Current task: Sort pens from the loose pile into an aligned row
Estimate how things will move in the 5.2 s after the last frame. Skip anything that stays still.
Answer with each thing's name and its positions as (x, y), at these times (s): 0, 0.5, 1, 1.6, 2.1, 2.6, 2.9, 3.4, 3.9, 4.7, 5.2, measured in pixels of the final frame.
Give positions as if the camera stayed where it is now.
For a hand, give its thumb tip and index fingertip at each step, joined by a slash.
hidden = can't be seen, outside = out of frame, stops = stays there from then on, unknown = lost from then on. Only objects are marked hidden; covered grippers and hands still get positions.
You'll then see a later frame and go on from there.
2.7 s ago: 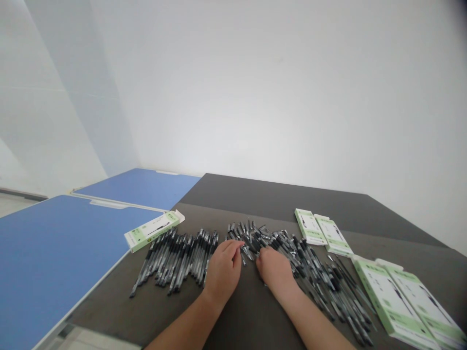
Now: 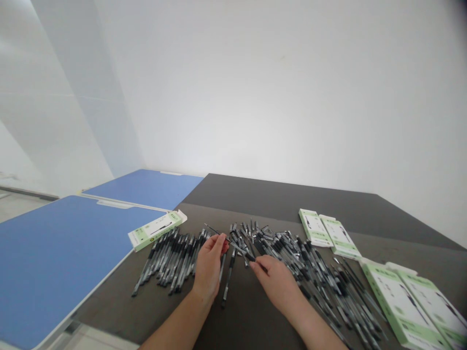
clear pen with black grip: (250, 258) (259, 246) (259, 246) (255, 253) (250, 258) (249, 258) (249, 260) (250, 257) (252, 265) (267, 242) (267, 243)
small silver pen tip: hidden hidden hidden (238, 241) (239, 242) (244, 248) hidden hidden hidden hidden hidden
left hand: (227, 237)/(227, 239) (242, 251)/(244, 252) (243, 264)/(244, 265) (236, 242)/(237, 239) (236, 242)/(237, 242) (243, 248)/(249, 246) (244, 249)/(251, 248) (243, 248)/(249, 247) (245, 250)/(252, 251) (236, 222)/(238, 221) (231, 227)/(228, 222)
right hand: (254, 262)/(256, 276) (263, 248)/(260, 260) (263, 248)/(260, 260) (256, 255)/(256, 268) (251, 263)/(250, 273) (253, 259)/(245, 269) (253, 257)/(244, 269) (249, 264)/(248, 266) (252, 260)/(245, 275) (271, 243)/(263, 249) (271, 242)/(263, 248)

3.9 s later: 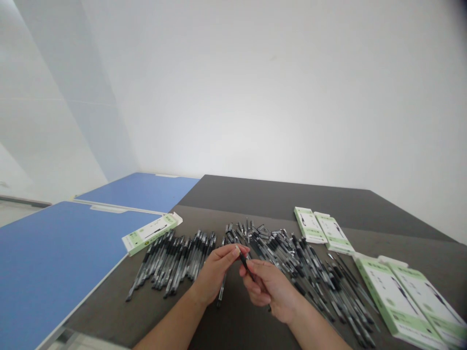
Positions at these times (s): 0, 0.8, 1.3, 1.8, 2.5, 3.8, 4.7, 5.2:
clear pen with black grip: (246, 264) (261, 242) (261, 242) (257, 249) (246, 257) hidden hidden hidden
clear pen cap: hidden hidden hidden (236, 245) (238, 254) hidden hidden hidden
left hand: (239, 250)/(247, 251) (231, 222)/(233, 221) (227, 227)/(224, 223) (233, 244)/(234, 244) (235, 254)/(236, 252) (213, 255)/(216, 246) (209, 251)/(215, 244) (215, 251)/(222, 242)
right hand: (246, 260)/(239, 275) (265, 242)/(258, 249) (265, 241)/(258, 247) (258, 251)/(253, 246) (250, 261)/(244, 262) (226, 256)/(226, 258) (293, 283)/(295, 285) (301, 276)/(302, 282)

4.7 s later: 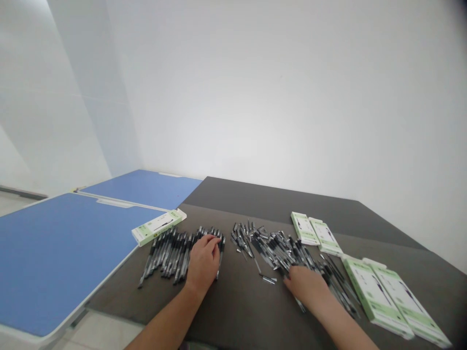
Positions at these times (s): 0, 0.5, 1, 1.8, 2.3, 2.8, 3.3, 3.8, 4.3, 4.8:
clear pen with black grip: hidden hidden (258, 248) (258, 248) (254, 256) (254, 255) (253, 256) (253, 257) (253, 253) (260, 244)
thin pen refill: (257, 262) (257, 262) (250, 255) (239, 244) (232, 241) (231, 239) (230, 239) (230, 239) (243, 244) hidden
left hand: (216, 245)/(222, 240) (223, 245)/(229, 238) (235, 244)/(241, 239) (232, 235)/(234, 237) (226, 233)/(227, 234) (228, 234)/(229, 234) (227, 234)/(228, 234) (228, 234)/(228, 235) (244, 244)/(248, 241) (239, 254)/(242, 258)
right hand: (289, 277)/(291, 280) (297, 270)/(297, 277) (261, 262)/(260, 263) (262, 253)/(256, 264) (258, 260)/(256, 273) (259, 260)/(255, 265) (258, 260)/(253, 266) (258, 261)/(253, 266) (257, 259)/(253, 265) (263, 250)/(259, 258)

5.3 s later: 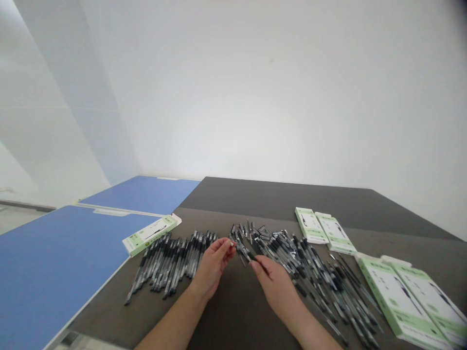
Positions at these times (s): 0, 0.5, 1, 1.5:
small silver pen tip: (233, 244) (236, 248) (242, 253) (241, 253)
left hand: (231, 242)/(232, 244) (234, 246)/(236, 247) (240, 252)/(246, 252) (239, 252)/(248, 251)
right hand: (254, 262)/(250, 268) (252, 266)/(247, 267) (250, 263)/(245, 268) (249, 264)/(244, 276)

